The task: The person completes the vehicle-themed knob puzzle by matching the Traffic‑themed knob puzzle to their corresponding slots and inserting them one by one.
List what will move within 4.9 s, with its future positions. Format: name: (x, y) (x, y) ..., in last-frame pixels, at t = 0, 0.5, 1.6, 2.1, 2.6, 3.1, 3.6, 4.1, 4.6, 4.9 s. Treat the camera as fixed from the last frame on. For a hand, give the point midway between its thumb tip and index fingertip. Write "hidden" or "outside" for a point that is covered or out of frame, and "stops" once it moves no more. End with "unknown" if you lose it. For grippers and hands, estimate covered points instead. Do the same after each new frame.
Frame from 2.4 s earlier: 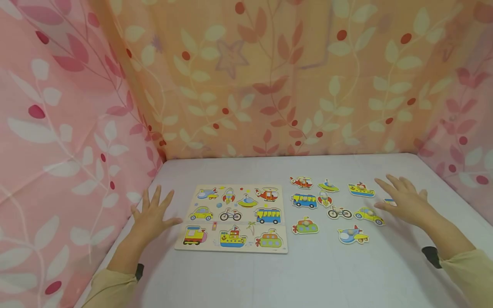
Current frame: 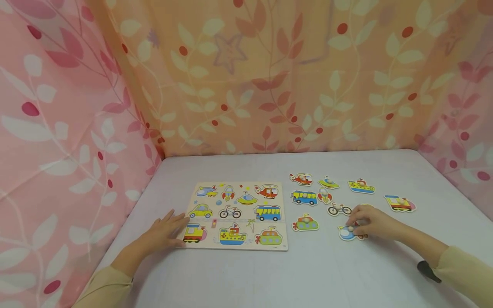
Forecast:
blue and white airplane puzzle piece: (352, 234) (351, 233) (337, 212) (331, 209) (318, 202) (310, 200) (302, 197) (292, 193) (280, 192) (273, 190)
right hand: (349, 233) (350, 232) (335, 212) (329, 209) (317, 201) (309, 198) (301, 194) (291, 192) (279, 189) (272, 188)

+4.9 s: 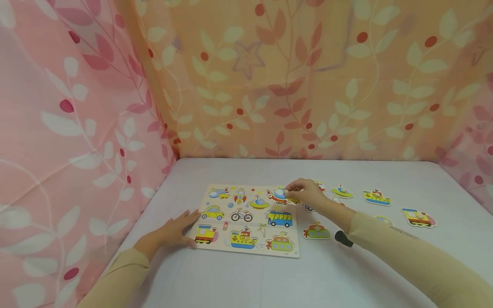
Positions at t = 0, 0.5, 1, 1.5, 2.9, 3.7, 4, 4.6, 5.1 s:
blue and white airplane puzzle piece: (285, 195) (277, 193) (267, 192) (258, 191) (237, 194) (228, 195) (225, 193) (219, 193) (216, 194)
right hand: (285, 193) (276, 190) (266, 191) (258, 189) (236, 191) (227, 192) (224, 190) (218, 191) (216, 193)

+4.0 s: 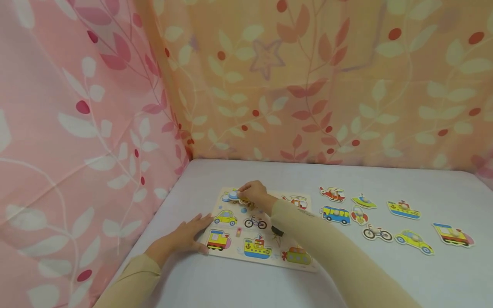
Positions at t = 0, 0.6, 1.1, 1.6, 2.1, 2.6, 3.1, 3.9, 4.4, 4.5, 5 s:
right hand: (237, 194) (231, 195) (229, 196) (238, 187) (267, 179) (292, 181) (308, 183) (334, 187) (348, 190) (350, 190) (358, 193)

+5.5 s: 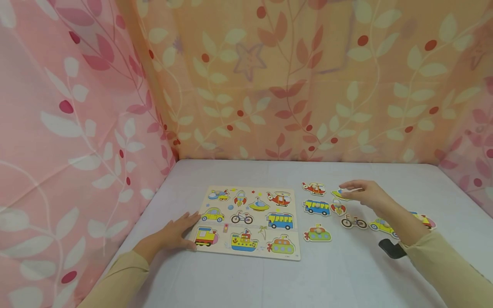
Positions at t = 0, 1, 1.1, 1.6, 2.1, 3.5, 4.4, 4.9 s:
rocket puzzle piece: (337, 207) (337, 207) (337, 207) (337, 207) hidden (312, 194) (291, 195) (279, 195)
right hand: (341, 191) (337, 204) (338, 205) (338, 208) unknown

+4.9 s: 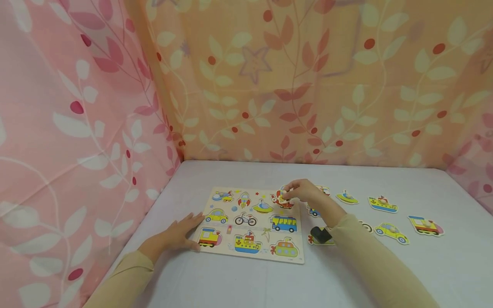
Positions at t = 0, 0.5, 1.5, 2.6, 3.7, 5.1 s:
rocket puzzle piece: (283, 197) (274, 197) (257, 197) (245, 199) stops
right hand: (282, 195) (273, 195) (257, 197) (245, 197) (242, 201) (283, 186)

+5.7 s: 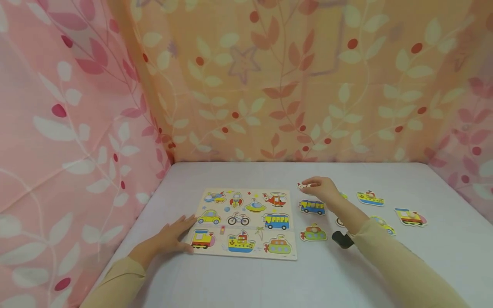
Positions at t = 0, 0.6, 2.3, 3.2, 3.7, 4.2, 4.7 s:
yellow and blue UFO puzzle piece: (343, 196) hidden (337, 194) (336, 192) (330, 190) (316, 190) (306, 190)
right hand: (302, 186) (325, 185) (338, 196) (335, 194) (329, 190) (315, 190) (305, 190)

